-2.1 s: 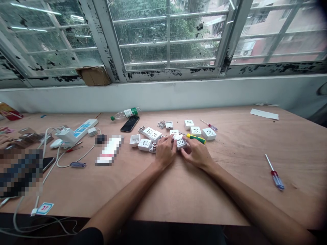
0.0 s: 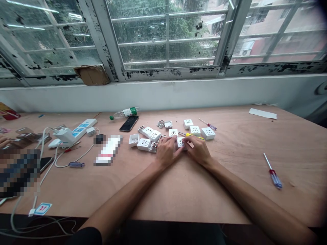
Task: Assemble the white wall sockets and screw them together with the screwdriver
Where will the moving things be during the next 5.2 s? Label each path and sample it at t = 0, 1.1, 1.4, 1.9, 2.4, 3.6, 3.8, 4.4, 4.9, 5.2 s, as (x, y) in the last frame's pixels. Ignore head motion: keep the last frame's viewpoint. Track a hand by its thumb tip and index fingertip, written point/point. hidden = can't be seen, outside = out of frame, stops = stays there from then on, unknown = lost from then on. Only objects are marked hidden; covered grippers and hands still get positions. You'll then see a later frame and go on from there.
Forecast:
green and yellow screwdriver: (191, 136) (191, 136) (191, 136) (192, 136) (185, 113) (184, 122) (185, 123) (186, 127) stops
right hand: (185, 141)/(183, 142) (187, 145)/(179, 141) (190, 142)/(184, 139) (193, 139)/(194, 133) (184, 113)/(187, 101) (180, 123)/(180, 113) (182, 125)/(179, 115) (180, 124)/(180, 122) (186, 129)/(180, 123) (185, 129)/(181, 123)

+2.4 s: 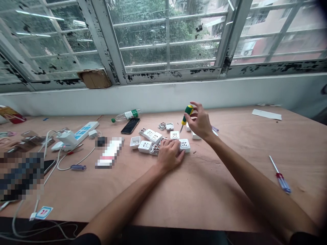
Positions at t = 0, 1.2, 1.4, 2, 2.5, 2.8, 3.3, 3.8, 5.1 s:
green and yellow screwdriver: (186, 116) (185, 124) (186, 126) (187, 130) stops
right hand: (185, 115)/(188, 103) (182, 125)/(181, 115) (183, 128)/(180, 117) (181, 127)/(182, 124) (187, 131)/(181, 125) (186, 131)/(182, 125) (185, 131)/(181, 126) (185, 129)/(180, 125) (183, 130)/(183, 128)

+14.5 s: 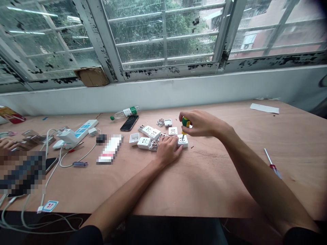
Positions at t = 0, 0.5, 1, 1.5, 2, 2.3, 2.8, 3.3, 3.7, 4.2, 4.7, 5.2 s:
white socket cover: (183, 140) (183, 141) (183, 141) (183, 141) (182, 141) (183, 141) (182, 140) (184, 140) (184, 129) (181, 127) stops
green and yellow screwdriver: (185, 125) (186, 125) (185, 124) (185, 126) (190, 118) (197, 134) (200, 137) (199, 140) (201, 139) (204, 138) (203, 138) (200, 138)
left hand: (182, 146)/(180, 140) (182, 146)/(181, 140) (182, 146)/(180, 140) (182, 146)/(181, 140) (182, 146)/(180, 140) (182, 146)/(180, 140) (182, 146)/(180, 139) (186, 147)/(185, 136) (188, 135)/(184, 126) (183, 131)/(182, 126) (183, 132)/(180, 127) (168, 138)/(168, 137)
right hand: (184, 128)/(182, 125) (182, 127)/(184, 126) (182, 126)/(182, 124) (180, 126)/(183, 125) (187, 118)/(189, 115) (196, 133)/(201, 132) (202, 140)/(206, 139) (194, 141)/(194, 141) (196, 139)/(195, 139) (197, 138)/(197, 137) (196, 138)/(196, 138) (196, 139)/(195, 140)

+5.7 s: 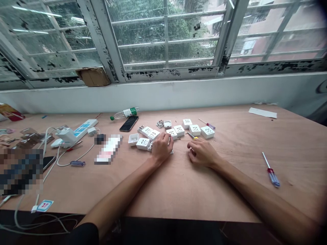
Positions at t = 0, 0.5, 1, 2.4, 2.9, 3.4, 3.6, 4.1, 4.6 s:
white socket cover: (154, 135) (154, 135) (154, 135) (159, 134) (160, 132) (170, 134) (173, 137) (175, 138) (176, 140)
socket base with metal terminals: (170, 150) hidden hidden (174, 144) (175, 145) (176, 144) (177, 146) hidden hidden
left hand: (171, 137)/(172, 138) (178, 138)/(177, 140) (176, 142)/(177, 142) (161, 136)/(161, 126) (161, 134)/(161, 127) (172, 139)/(171, 132) (175, 142)/(172, 134) (176, 144)/(175, 138) (175, 144)/(175, 138)
right hand: (192, 152)/(189, 152) (189, 149)/(189, 151) (185, 147)/(185, 149) (179, 154)/(173, 146) (179, 154)/(174, 152) (181, 148)/(177, 143) (180, 150)/(175, 143) (180, 147)/(178, 143) (183, 145)/(179, 142)

